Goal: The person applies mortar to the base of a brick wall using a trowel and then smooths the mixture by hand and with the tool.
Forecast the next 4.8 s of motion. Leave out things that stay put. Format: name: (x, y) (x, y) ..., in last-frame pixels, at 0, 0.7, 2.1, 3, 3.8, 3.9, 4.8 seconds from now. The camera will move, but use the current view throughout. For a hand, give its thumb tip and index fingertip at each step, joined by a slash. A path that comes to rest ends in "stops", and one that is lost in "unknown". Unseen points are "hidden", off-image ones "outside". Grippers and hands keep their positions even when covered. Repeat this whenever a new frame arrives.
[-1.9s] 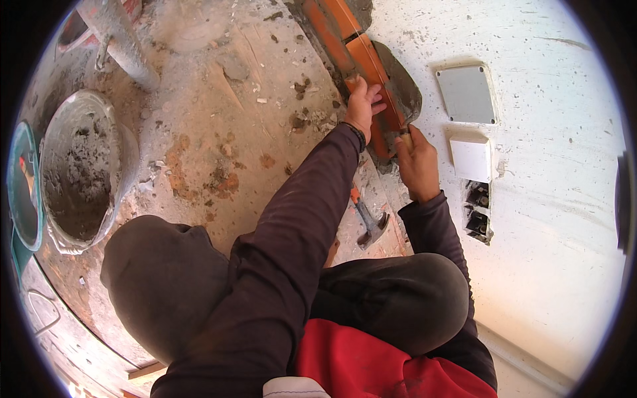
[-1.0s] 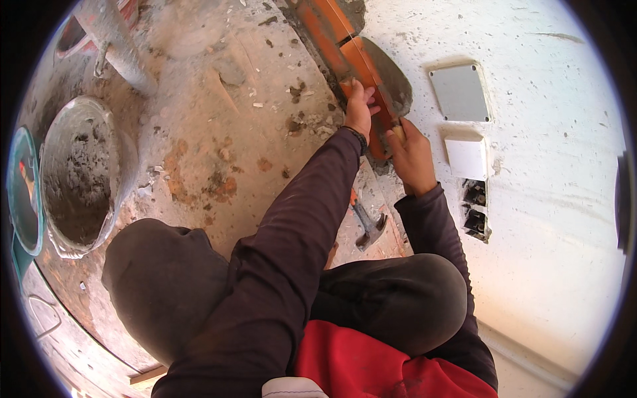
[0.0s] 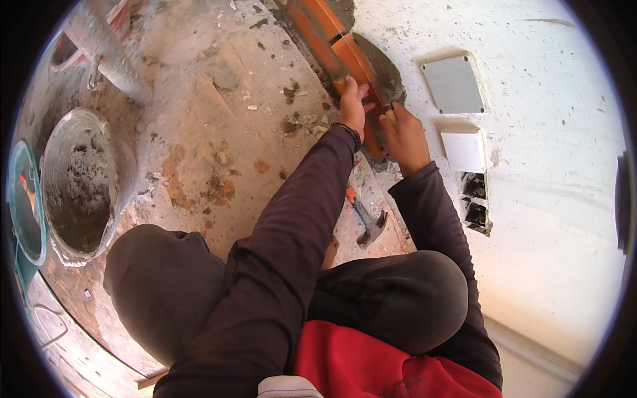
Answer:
mortar trowel with wooden handle: (386, 78) (390, 108) (415, 136) (331, 181) (338, 170) (339, 163) (452, 4)
left hand: (344, 76)/(365, 83) (342, 78)/(365, 85) (341, 74)/(358, 84) (336, 44)/(333, 57) (342, 34)/(328, 49) (334, 34)/(322, 49) (358, 63)/(358, 69)
right hand: (383, 117)/(389, 111) (385, 149)/(392, 139) (401, 181)/(407, 173) (343, 226)/(341, 211) (340, 212)/(337, 205) (344, 210)/(341, 203) (386, 13)/(390, 11)

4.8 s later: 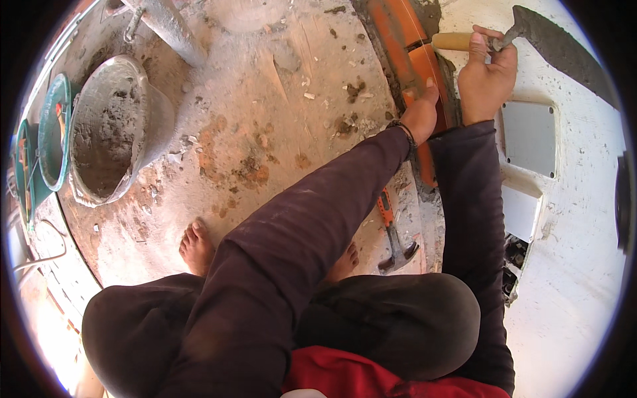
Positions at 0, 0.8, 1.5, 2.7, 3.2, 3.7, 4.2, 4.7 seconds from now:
mortar trowel with wooden handle: (545, 42) (540, 46) (537, 47) (408, 188) (414, 207) (414, 183) (406, 171) (388, 170)
left hand: (433, 78)/(431, 85) (430, 80)/(441, 97) (430, 81)/(434, 90) (251, 267)/(263, 231) (131, 292)/(166, 315) (184, 278)/(205, 301) (201, 270)/(212, 290) (210, 263)/(218, 279)
right hand: (474, 31)/(479, 29) (470, 37)/(476, 37) (472, 40)/(479, 39) (403, 233)/(405, 229) (409, 250)/(414, 252) (417, 227)/(421, 232) (412, 209)/(413, 216) (398, 212)/(400, 219)

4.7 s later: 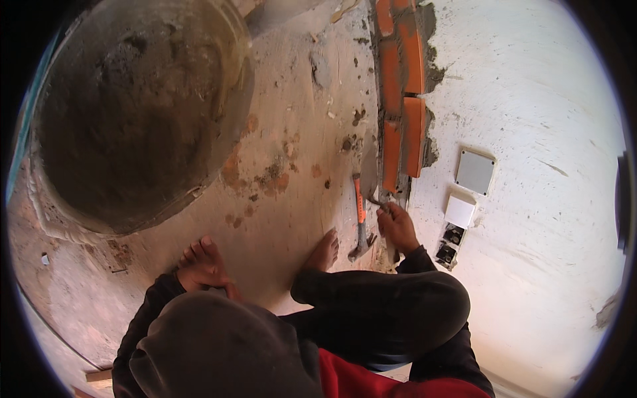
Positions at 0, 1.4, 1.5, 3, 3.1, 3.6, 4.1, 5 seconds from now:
mortar trowel with wooden handle: (370, 181) (337, 175) (350, 170) (232, 165) (288, 170) (437, 143) (440, 136) (439, 126)
left hand: (221, 282)/(229, 296) (212, 258)/(218, 261) (214, 259)/(220, 262) (218, 244)/(221, 241) (217, 245)/(220, 242) (208, 243)/(203, 232) (207, 249)/(201, 235) (261, 323)/(257, 304)
right hand: (379, 212)/(380, 217) (365, 214)/(365, 202) (371, 214)/(370, 201) (325, 202)/(322, 170) (368, 211)/(367, 190) (437, 177)/(436, 179) (451, 161)/(446, 163) (430, 154)/(431, 157)

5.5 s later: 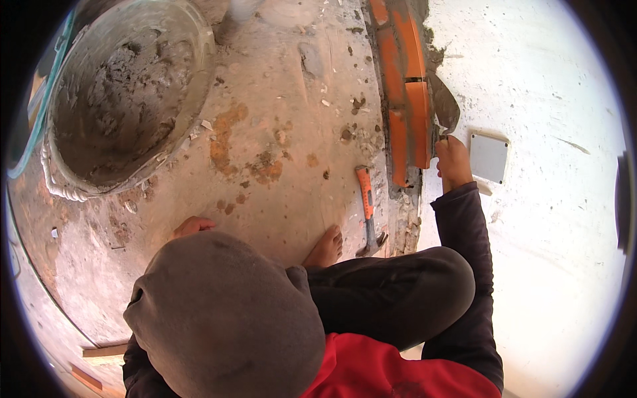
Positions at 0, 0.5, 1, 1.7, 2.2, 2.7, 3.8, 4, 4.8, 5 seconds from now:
mortar trowel with wooden handle: (446, 109) (449, 111) (450, 111) (450, 109) (325, 61) (98, 114) (348, 123) (385, 133) (390, 103) (398, 106)
left hand: (213, 238)/(207, 223) (213, 239)/(207, 223) (212, 240)/(207, 222) (216, 238)/(209, 223) (218, 234)/(218, 226) (228, 238)/(219, 225) (221, 236)/(215, 222) (213, 237)/(209, 224) stops
right hand: (441, 142)/(441, 148) (439, 146)/(438, 152) (440, 143)/(440, 149) (441, 142)/(442, 147) (410, 121)/(413, 95) (129, 88)/(125, 87) (400, 172)/(406, 165) (415, 175)/(417, 175) (398, 127)/(399, 137) (404, 127)/(404, 138)

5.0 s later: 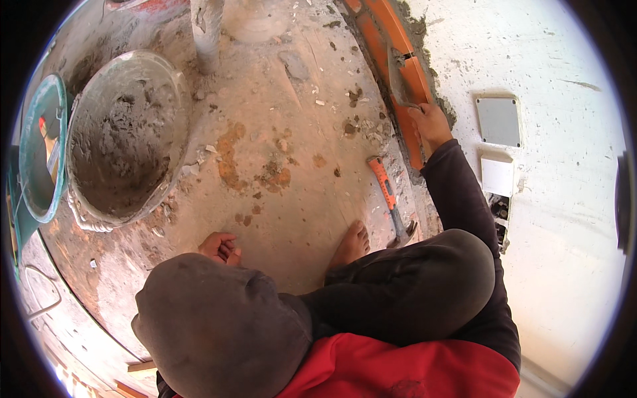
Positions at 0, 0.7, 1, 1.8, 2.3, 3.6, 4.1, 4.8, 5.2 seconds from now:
mortar trowel with wooden handle: (400, 88) (400, 101) (408, 107) (406, 101) (411, 96) (385, 132) (397, 87) (395, 108) (402, 106)
right hand: (412, 108)/(415, 119) (411, 142)/(420, 141) (421, 127)/(421, 134) (409, 137)/(417, 137) (420, 127)/(420, 136) (413, 145)/(414, 149) (406, 116)/(406, 123) (399, 148)/(403, 149) (397, 128)/(396, 136)

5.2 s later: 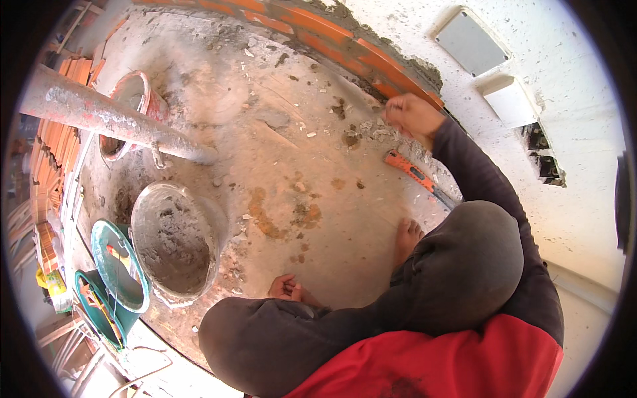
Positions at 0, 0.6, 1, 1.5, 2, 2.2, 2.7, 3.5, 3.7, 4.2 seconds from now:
mortar trowel with wooden handle: (376, 95) (353, 73) (366, 76) (420, 110) (400, 103) (420, 62) (406, 51) (304, 140) (306, 128) (311, 134)
left hand: (297, 284)/(290, 276) (292, 283)/(286, 277) (289, 282)/(283, 276) (290, 281)/(284, 275) (282, 281)/(277, 275) (288, 279)/(282, 273) (292, 281)/(285, 273) (284, 284)/(279, 281) stops
right hand: (384, 117)/(389, 124) (379, 100)/(383, 99) (385, 111)/(391, 113) (447, 138)/(449, 145) (429, 156)/(430, 146) (435, 113)/(435, 100) (426, 95)/(426, 82) (328, 109)/(320, 114) (331, 101)/(325, 106) (334, 104)/(329, 109)

